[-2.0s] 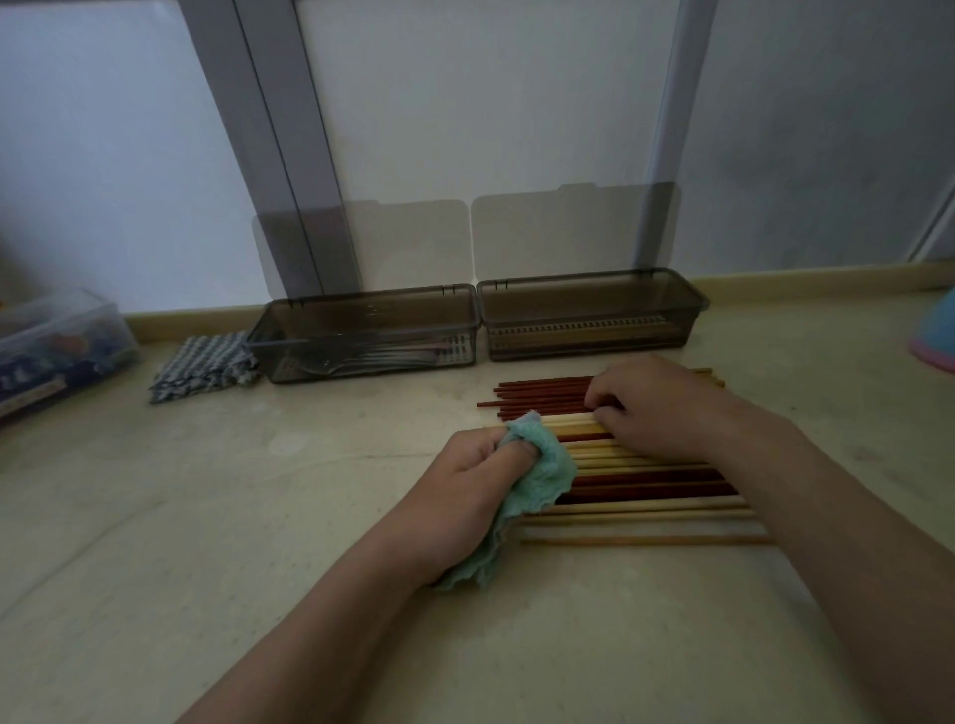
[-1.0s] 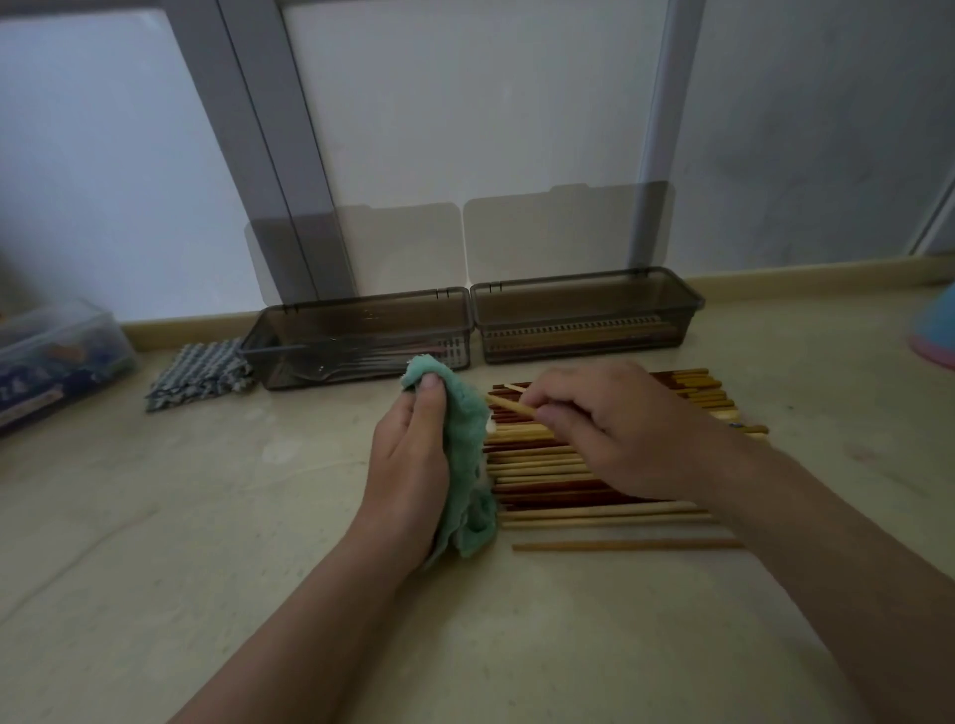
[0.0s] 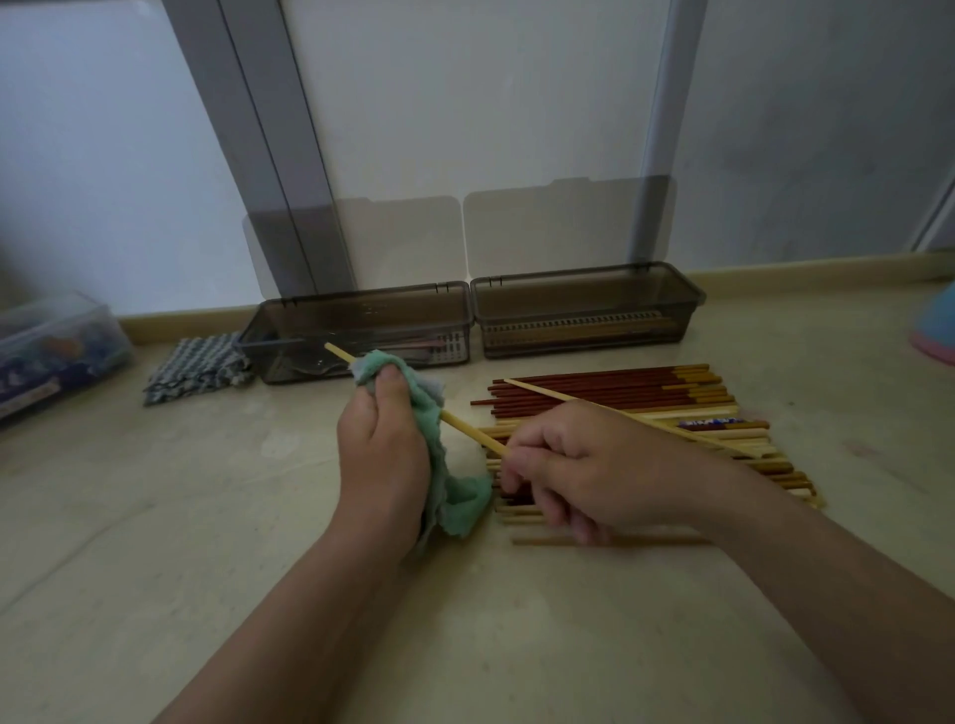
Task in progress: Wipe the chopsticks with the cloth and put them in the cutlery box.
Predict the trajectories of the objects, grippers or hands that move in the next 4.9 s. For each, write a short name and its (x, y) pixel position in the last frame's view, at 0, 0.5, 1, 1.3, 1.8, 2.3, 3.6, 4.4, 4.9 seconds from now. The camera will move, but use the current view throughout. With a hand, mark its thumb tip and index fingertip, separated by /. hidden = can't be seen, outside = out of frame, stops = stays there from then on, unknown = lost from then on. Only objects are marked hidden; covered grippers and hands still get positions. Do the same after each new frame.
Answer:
green cleaning cloth: (433, 448) (514, 491) (517, 508) (521, 522) (512, 514) (490, 489) (459, 456) (521, 489) (518, 499)
light wooden chopstick: (485, 440) (513, 484) (531, 431) (647, 334) (589, 291) hidden hidden hidden hidden
light wooden chopstick: (627, 417) (627, 417) (627, 417) (627, 417) (627, 417) (627, 417) (487, 454) (514, 469) (537, 417)
left hand: (398, 363)/(442, 388) (531, 427)/(546, 467) (549, 448)/(545, 495) (552, 472)/(542, 515) (544, 459)/(538, 501) (520, 427)/(538, 456) (419, 368)/(465, 395) (533, 429)/(549, 476) (546, 436)/(551, 489)
right hand: (501, 448)/(502, 489) (515, 372)/(495, 398) (538, 370)/(519, 395) (639, 293)/(611, 298) (567, 290)/(544, 294) (610, 390)/(605, 400) (483, 446)/(491, 485) (526, 378)/(509, 407) (542, 379)/(526, 393)

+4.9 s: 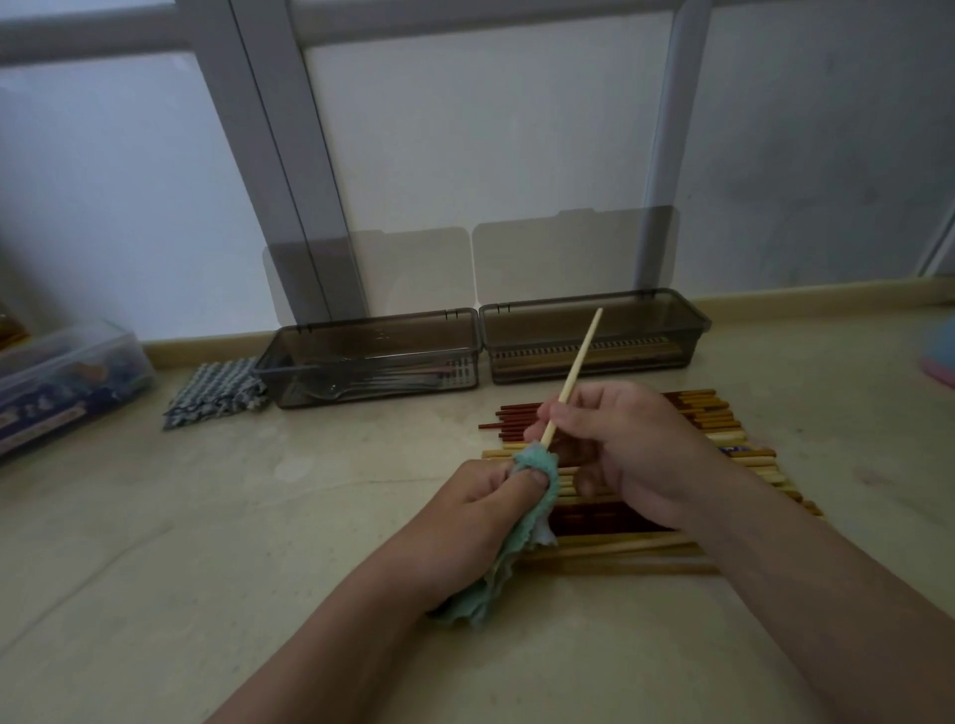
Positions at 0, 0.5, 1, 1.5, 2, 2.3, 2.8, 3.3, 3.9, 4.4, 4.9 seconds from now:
green cleaning cloth: (525, 525) (525, 528) (516, 528) (515, 528) (500, 515) (483, 507) (469, 483) (435, 481) (452, 485) (507, 508) (527, 534)
light wooden chopstick: (543, 445) (630, 389) (618, 315) hidden hidden hidden hidden hidden hidden hidden hidden
red chopstick with yellow end: hidden hidden (628, 458) (628, 458) (628, 458) (632, 456) (590, 456) (551, 463) (487, 459) (505, 461) (553, 440)
left hand: (552, 463)/(558, 516) (546, 468)/(547, 520) (542, 464)/(545, 515) (542, 461)/(545, 508) (529, 436)/(540, 474) (487, 421)/(517, 457) (452, 396)/(483, 416) (380, 394)/(426, 400) (405, 395)/(449, 412) (526, 443)/(539, 489) (551, 470)/(549, 526)
right hand: (549, 407)/(532, 420) (624, 352)/(595, 345) (613, 322)/(580, 319) (614, 340)/(590, 333) (580, 457)/(579, 449) (584, 421)/(584, 435) (537, 430)/(528, 439) (541, 461)/(543, 489) (524, 474)/(534, 511) (536, 399)/(513, 420) (578, 375)/(557, 384)

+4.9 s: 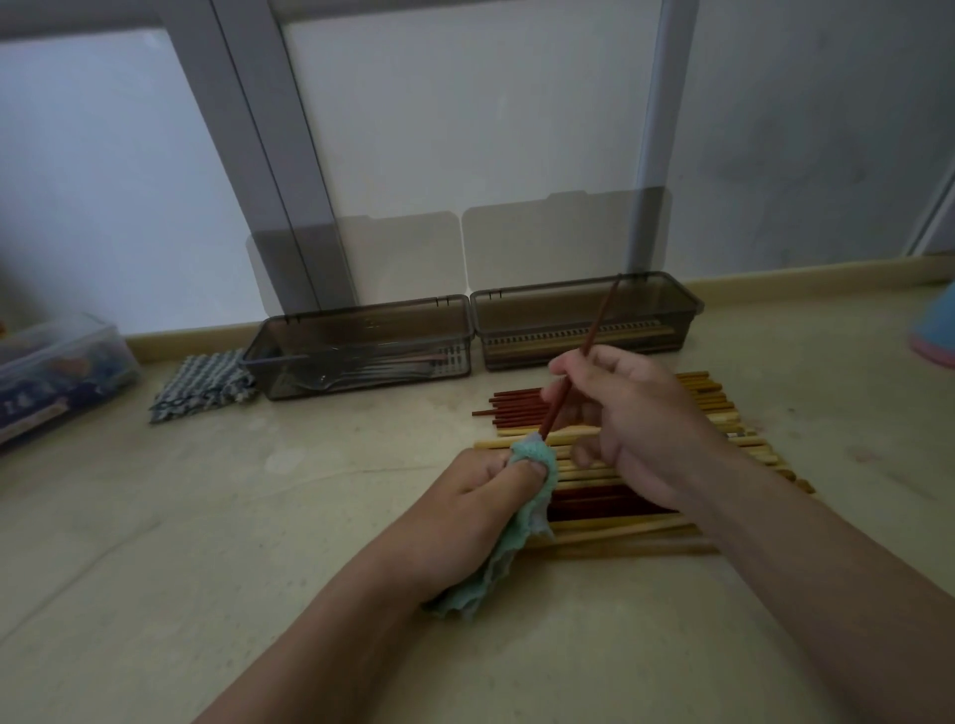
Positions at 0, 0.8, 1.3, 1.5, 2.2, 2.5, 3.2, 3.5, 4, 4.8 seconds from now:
green cleaning cloth: (522, 519) (511, 516) (505, 518) (504, 514) (478, 497) (467, 485) (457, 472) (441, 473) (462, 475) (504, 510)
red chopstick with yellow end: (548, 424) (625, 298) hidden hidden hidden hidden hidden hidden hidden hidden
light wooden chopstick: hidden hidden hidden hidden (618, 425) (580, 449) (590, 467) (543, 479) (476, 455) (503, 458)
light wooden chopstick: hidden hidden hidden hidden hidden hidden (558, 601) (546, 583) (560, 607) (560, 607)
left hand: (546, 455)/(544, 511) (538, 457)/(531, 505) (538, 448)/(529, 493) (540, 440)/(537, 479) (483, 411)/(515, 442) (450, 384)/(485, 407) (427, 388)/(469, 390) (393, 377)/(427, 384) (417, 386)/(453, 406) (525, 439)/(540, 482)
right hand: (571, 359)/(550, 368) (610, 301)/(581, 290) (583, 316)/(558, 309) (569, 340)/(546, 340) (541, 399)/(538, 406) (505, 419)/(497, 420) (517, 433)/(477, 415) (492, 450)/(460, 424) (475, 467)/(489, 499) (516, 391)/(500, 421)

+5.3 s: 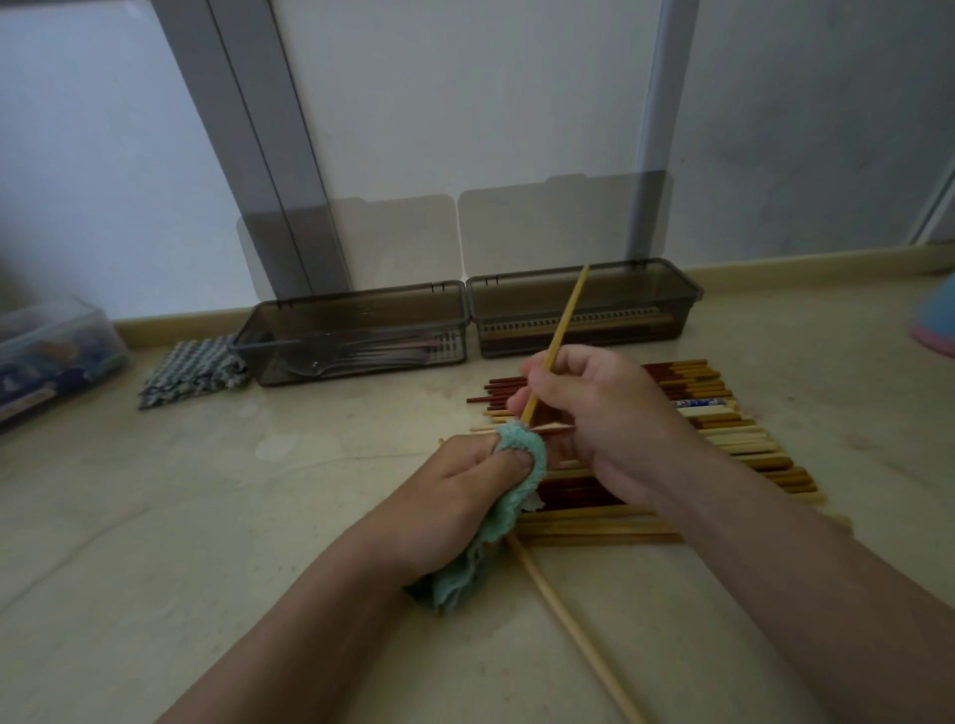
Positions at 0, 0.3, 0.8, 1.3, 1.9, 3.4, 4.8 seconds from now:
green cleaning cloth: (501, 511) (498, 511) (490, 504) (487, 499) (451, 483) (463, 465) (502, 510)
light wooden chopstick: (527, 418) (645, 330) (605, 282) hidden hidden hidden hidden
light wooden chopstick: (558, 605) (558, 605) (558, 605) (558, 605) (551, 595) (458, 437) (605, 363)
left hand: (537, 442)/(539, 483) (531, 450)/(528, 488) (525, 437)/(530, 480) (514, 426)/(524, 468) (451, 391)/(459, 427) (442, 372)/(475, 405) (542, 448)/(545, 493)
right hand: (530, 366)/(514, 373) (631, 310)/(608, 298) (598, 289)/(577, 285) (574, 318)/(550, 318) (513, 610)/(568, 580) (453, 497)/(487, 556) (578, 337)/(550, 325)

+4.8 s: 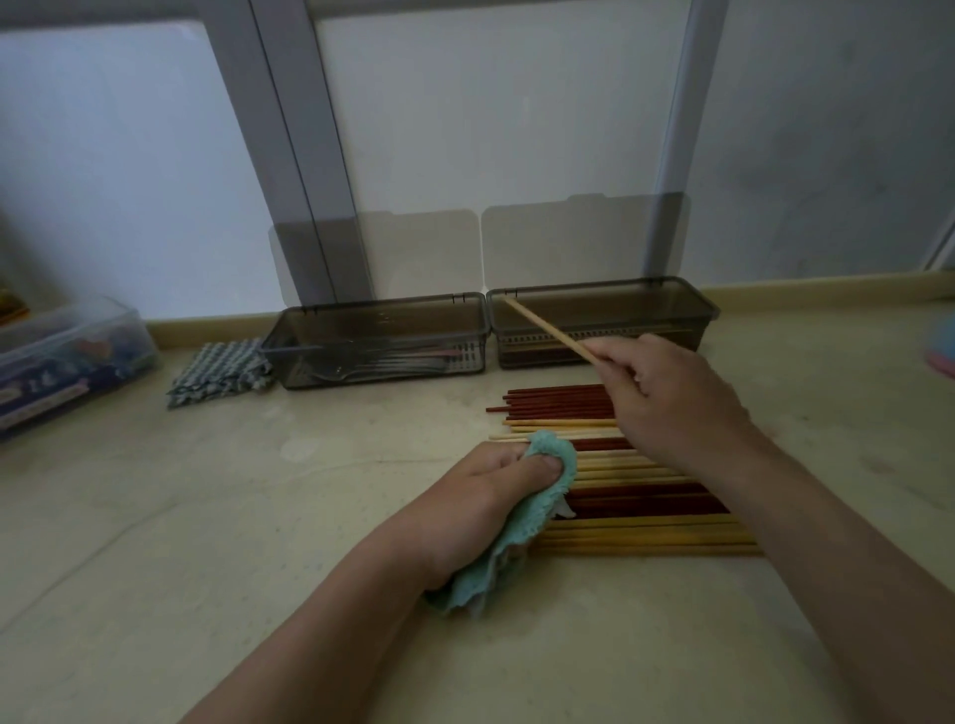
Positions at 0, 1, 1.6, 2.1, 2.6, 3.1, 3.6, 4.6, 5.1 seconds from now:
green cleaning cloth: (527, 517) (503, 489) (423, 444) (474, 465) (448, 461) (463, 465) (506, 486) (535, 519) (517, 506)
light wooden chopstick: hidden hidden hidden (615, 453) (560, 464) (501, 437) (481, 409) (625, 348) (608, 358)
left hand: (566, 457)/(569, 501) (511, 403)/(548, 472) (402, 357)/(443, 384) (452, 374)/(484, 386) (402, 369)/(430, 387) (418, 373)/(449, 398) (500, 398)/(521, 443) (567, 447)/(562, 490) (542, 427)/(559, 456)
right hand: (601, 351)/(572, 339) (598, 412)/(587, 414) (597, 454)/(598, 451) (543, 427)/(532, 432) (526, 455)/(520, 469) (538, 454)/(528, 470) (527, 428)/(527, 460) (615, 348)/(589, 356) (606, 336)/(580, 334)

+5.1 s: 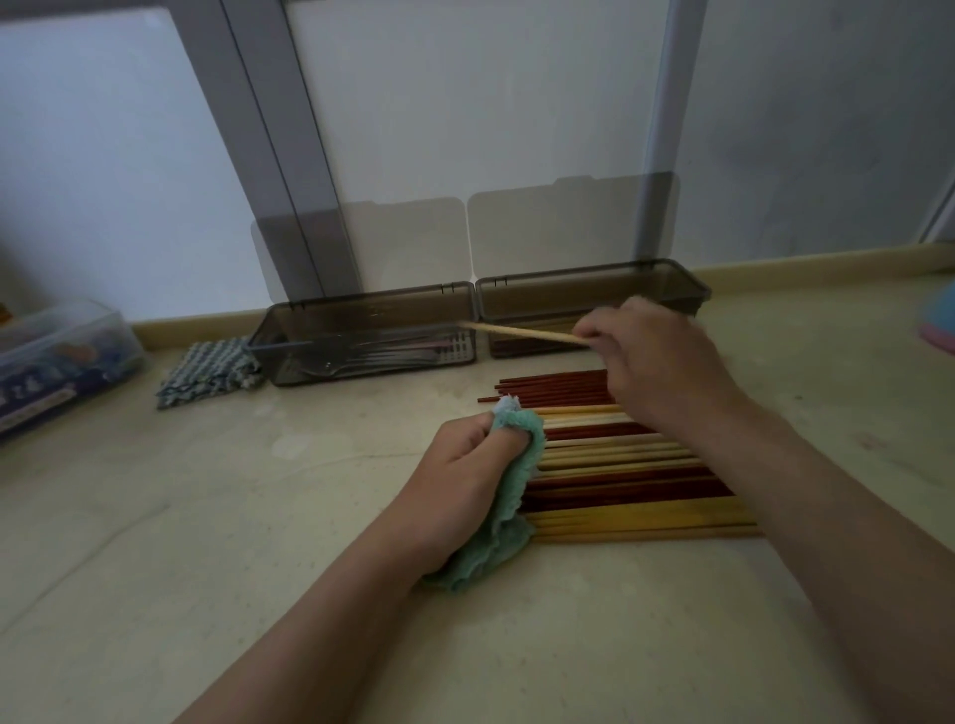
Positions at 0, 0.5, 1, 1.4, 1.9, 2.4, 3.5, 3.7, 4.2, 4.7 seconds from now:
green cleaning cloth: (507, 496) (506, 490) (495, 490) (479, 479) (474, 479) (474, 477) (473, 470) (476, 469) (468, 459) (448, 458)
light wooden chopstick: (597, 343) (591, 307) hidden hidden hidden hidden hidden hidden hidden hidden
light wooden chopstick: hidden hidden hidden hidden hidden hidden (618, 417) (608, 437) (596, 423) (575, 433)
left hand: (529, 415)/(549, 444) (532, 411)/(538, 448) (507, 411)/(544, 434) (483, 396)/(501, 435) (474, 387)/(503, 415) (476, 387)/(506, 417) (466, 376)/(496, 402) (466, 379)/(490, 403) (451, 372)/(481, 382) (405, 366)/(444, 380)
right hand: (595, 320)/(568, 320) (592, 284)/(571, 284) (603, 383)/(588, 386) (588, 441)/(587, 441) (585, 465)/(579, 452) (586, 464)/(580, 455) (564, 401)/(549, 405) (543, 419)/(524, 416) (541, 402)/(519, 398) (542, 420)/(522, 440)

